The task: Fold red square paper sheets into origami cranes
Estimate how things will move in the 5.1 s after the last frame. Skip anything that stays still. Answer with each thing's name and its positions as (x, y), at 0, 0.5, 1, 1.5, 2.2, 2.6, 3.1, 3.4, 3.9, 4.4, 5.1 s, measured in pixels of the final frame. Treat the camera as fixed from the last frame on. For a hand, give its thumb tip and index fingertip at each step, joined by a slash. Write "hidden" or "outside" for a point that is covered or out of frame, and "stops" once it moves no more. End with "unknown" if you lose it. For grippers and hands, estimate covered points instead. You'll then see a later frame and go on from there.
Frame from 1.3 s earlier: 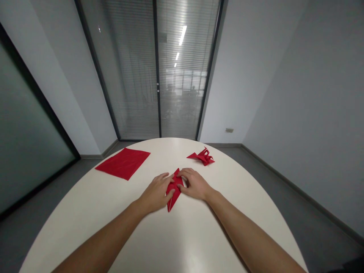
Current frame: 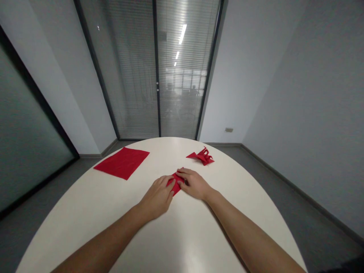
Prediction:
left hand: (172, 191)/(178, 183) (172, 190)/(175, 180) (175, 195)/(176, 180) (176, 196)/(178, 180) (174, 192)/(170, 178) (171, 189)/(165, 176) (178, 194)/(177, 180) (178, 195)/(178, 179) (176, 191)/(172, 177) (177, 191)/(175, 178) (173, 187)/(173, 183)
right hand: (180, 183)/(175, 174) (178, 185)/(176, 172) (177, 185)/(177, 171) (176, 187)/(174, 172) (181, 182)/(177, 171) (180, 182)/(177, 171) (180, 183)/(177, 171) (180, 185)/(175, 172) (180, 184)/(178, 169) (180, 181)/(179, 168) (183, 177)/(182, 167)

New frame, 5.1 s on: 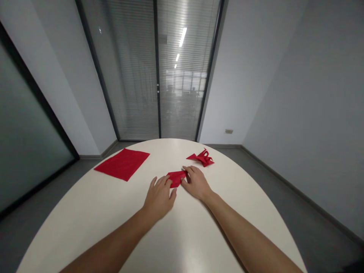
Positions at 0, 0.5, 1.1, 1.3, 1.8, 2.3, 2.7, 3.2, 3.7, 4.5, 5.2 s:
partly folded red origami paper: (176, 179) (174, 180) (174, 179) (175, 179) (174, 178) (177, 184) (176, 184) (172, 181) (172, 179) (169, 179) (168, 176)
left hand: (174, 188)/(174, 184) (171, 187)/(173, 184) (168, 182)/(171, 184) (167, 183)/(172, 180) (168, 186)/(174, 182) (174, 190)/(179, 187) (174, 189)/(179, 185) (171, 185)/(172, 180) (167, 181)/(170, 181) (164, 180)/(170, 179) (163, 184)/(159, 173)
right hand: (183, 179)/(183, 168) (180, 188)/(176, 179) (182, 180)/(180, 182) (182, 179)/(181, 180) (180, 182)/(175, 182) (181, 182)/(175, 179) (179, 191)/(173, 180) (178, 186)/(174, 184) (180, 182)/(179, 185) (177, 185)/(169, 180) (170, 194)/(173, 174)

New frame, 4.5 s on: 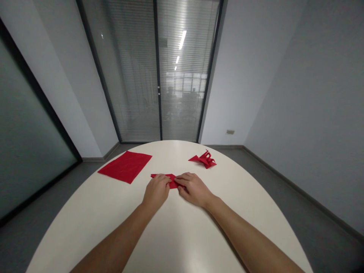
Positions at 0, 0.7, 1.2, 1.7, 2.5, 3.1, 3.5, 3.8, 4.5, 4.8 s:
left hand: (168, 183)/(173, 182) (166, 187)/(162, 176) (172, 189)/(173, 177) (173, 188)/(178, 180) (170, 189)/(175, 180) (172, 189)/(177, 181) (171, 188)/(178, 180) (169, 186)/(177, 181) (168, 188)/(174, 180) (167, 185)/(172, 180)
right hand: (180, 187)/(172, 182) (174, 197)/(175, 176) (178, 192)/(176, 176) (181, 189)/(180, 188) (184, 189)/(173, 184) (181, 188)/(177, 183) (184, 183)/(181, 183) (184, 181)/(181, 182) (184, 184)/(177, 182) (185, 183)/(178, 181)

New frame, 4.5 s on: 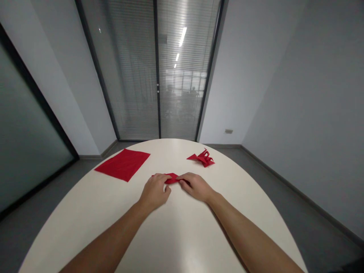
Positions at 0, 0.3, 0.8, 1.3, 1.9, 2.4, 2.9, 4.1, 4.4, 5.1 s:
left hand: (166, 186)/(171, 178) (164, 183)/(170, 178) (166, 178)/(169, 175) (166, 177)/(170, 175) (171, 184)/(176, 181) (174, 187)/(177, 182) (170, 181)/(173, 183) (169, 183)/(171, 179) (169, 184)/(174, 180) (169, 189)/(176, 184)
right hand: (181, 182)/(175, 180) (183, 181)/(176, 179) (181, 182)/(177, 176) (181, 180)/(178, 178) (181, 178)/(183, 183) (183, 178)/(180, 174) (180, 181)/(178, 183) (180, 188)/(173, 187) (178, 189)/(174, 187) (178, 190)/(174, 181)

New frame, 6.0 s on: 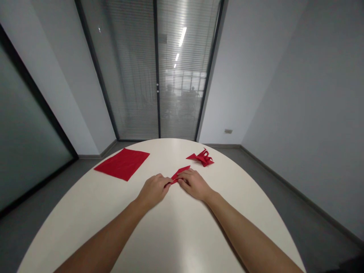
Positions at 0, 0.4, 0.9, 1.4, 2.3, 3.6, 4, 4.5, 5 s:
left hand: (169, 183)/(173, 183) (168, 184)/(174, 185) (170, 185)/(175, 184) (170, 186)/(172, 189) (165, 191)/(164, 195) (169, 183)/(169, 186) stops
right hand: (179, 180)/(176, 181) (182, 178)/(176, 177) (182, 180)/(174, 179) (174, 192)/(171, 175) (175, 190)/(174, 173) (179, 181)/(177, 182) stops

